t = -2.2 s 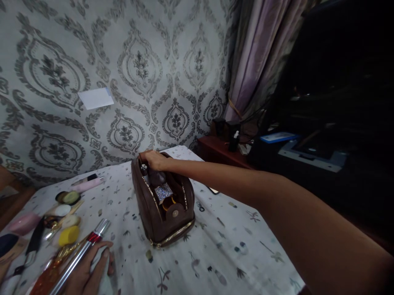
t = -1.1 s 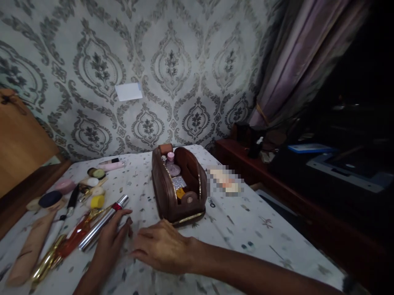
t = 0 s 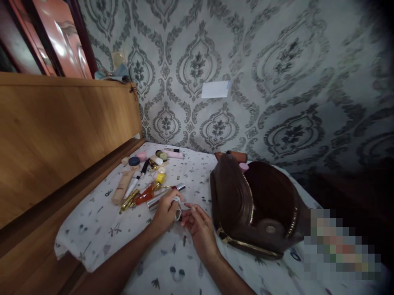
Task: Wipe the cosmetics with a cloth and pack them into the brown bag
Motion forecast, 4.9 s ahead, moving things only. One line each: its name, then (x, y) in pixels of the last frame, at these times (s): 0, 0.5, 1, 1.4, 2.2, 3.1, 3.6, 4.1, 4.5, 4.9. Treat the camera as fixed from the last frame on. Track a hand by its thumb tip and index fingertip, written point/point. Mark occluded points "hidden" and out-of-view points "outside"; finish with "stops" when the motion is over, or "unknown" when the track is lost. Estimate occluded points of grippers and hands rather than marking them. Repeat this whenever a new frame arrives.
beige jar with dark blue lid: (134, 162) (148, 174) (167, 190) (186, 207) (183, 218) (189, 211) (185, 216) (190, 215) (188, 215) (186, 211)
small pale grey cloth: (179, 208) (180, 207) (182, 206) (183, 206) (190, 203) (185, 221) (183, 229) (184, 230) (185, 230) (181, 228)
left hand: (176, 203)/(183, 203) (150, 160)/(143, 161) unknown
right hand: (190, 207)/(186, 205) (191, 207)/(184, 209) (192, 209)/(182, 211) (208, 208)/(193, 205) (206, 216)/(189, 207) (197, 224)/(201, 207) (186, 227)/(200, 204) (191, 228)/(205, 206) (189, 229)/(204, 205) (190, 227)/(203, 203)

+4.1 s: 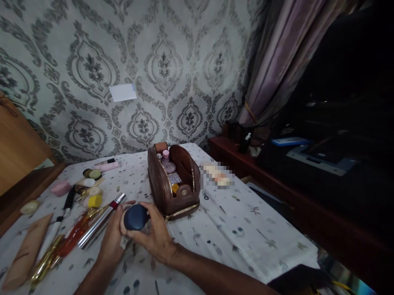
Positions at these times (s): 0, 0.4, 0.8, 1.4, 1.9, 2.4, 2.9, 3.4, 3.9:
small pale grey cloth: (124, 240) (124, 240) (122, 240) (123, 227) (124, 214) (123, 217) (124, 220) (122, 229) (115, 227)
right hand: (125, 234)/(135, 205) (125, 236)/(134, 204) (125, 233)/(134, 203) (126, 233)/(139, 198) (128, 232)/(141, 208) (142, 214)/(142, 206) (137, 224)/(137, 205) (142, 216)/(136, 217) (135, 225)/(137, 218)

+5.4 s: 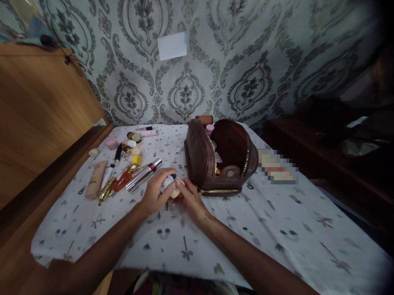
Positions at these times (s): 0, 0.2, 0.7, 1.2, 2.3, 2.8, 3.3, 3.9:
small pale grey cloth: (166, 183) (164, 181) (165, 178) (163, 177) (158, 181) (160, 187) stops
left hand: (174, 183)/(179, 173) (172, 181)/(172, 164) (172, 177)/(171, 165) (171, 173)/(171, 164) (165, 171)/(171, 169) (164, 170)/(170, 170) stops
right hand: (177, 180)/(176, 186) (179, 179)/(175, 181) (177, 181)/(173, 181) (182, 176)/(172, 182) (174, 183)/(175, 182) (179, 180)/(178, 180) (182, 178)/(177, 182) (169, 194)/(176, 177)

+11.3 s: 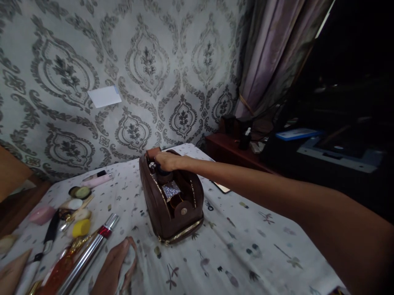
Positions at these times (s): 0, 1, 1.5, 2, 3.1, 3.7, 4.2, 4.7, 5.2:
round pink jar: (42, 215) (42, 215) (42, 215) (42, 215) (71, 229) (119, 255) (122, 256) (120, 261) (111, 277)
small pale grey cloth: (127, 266) (120, 277) hidden hidden hidden (91, 265) (101, 275) (109, 277) (86, 282)
left hand: (131, 239)/(136, 255) (128, 241)/(130, 259) (80, 223)/(85, 222) unknown
right hand: (163, 169)/(160, 169) (98, 278)/(75, 293) (89, 282)/(91, 280) (94, 279)/(98, 278) (104, 266)/(104, 249) (112, 266)/(120, 232) (111, 276)/(121, 242) (106, 287)/(111, 251) outside/(116, 239)

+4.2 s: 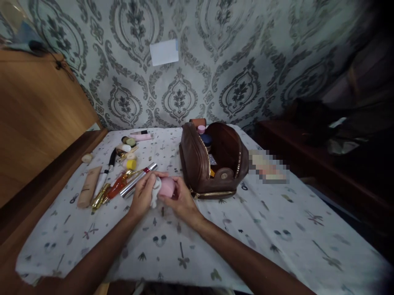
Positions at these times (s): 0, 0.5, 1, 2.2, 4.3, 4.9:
round pink jar: (167, 188) (166, 190) (158, 196) (161, 196) hidden hidden
small pale grey cloth: (155, 192) (161, 194) (146, 191) (151, 201) hidden (161, 199)
left hand: (157, 175)/(167, 178) (158, 182)/(165, 186) (148, 173)/(155, 182) (157, 178)/(156, 181) unknown
right hand: (159, 196)/(165, 180) (158, 199)/(158, 183) (154, 205)/(160, 178) (156, 206)/(160, 181) (211, 148)/(207, 144) (214, 148)/(206, 144)

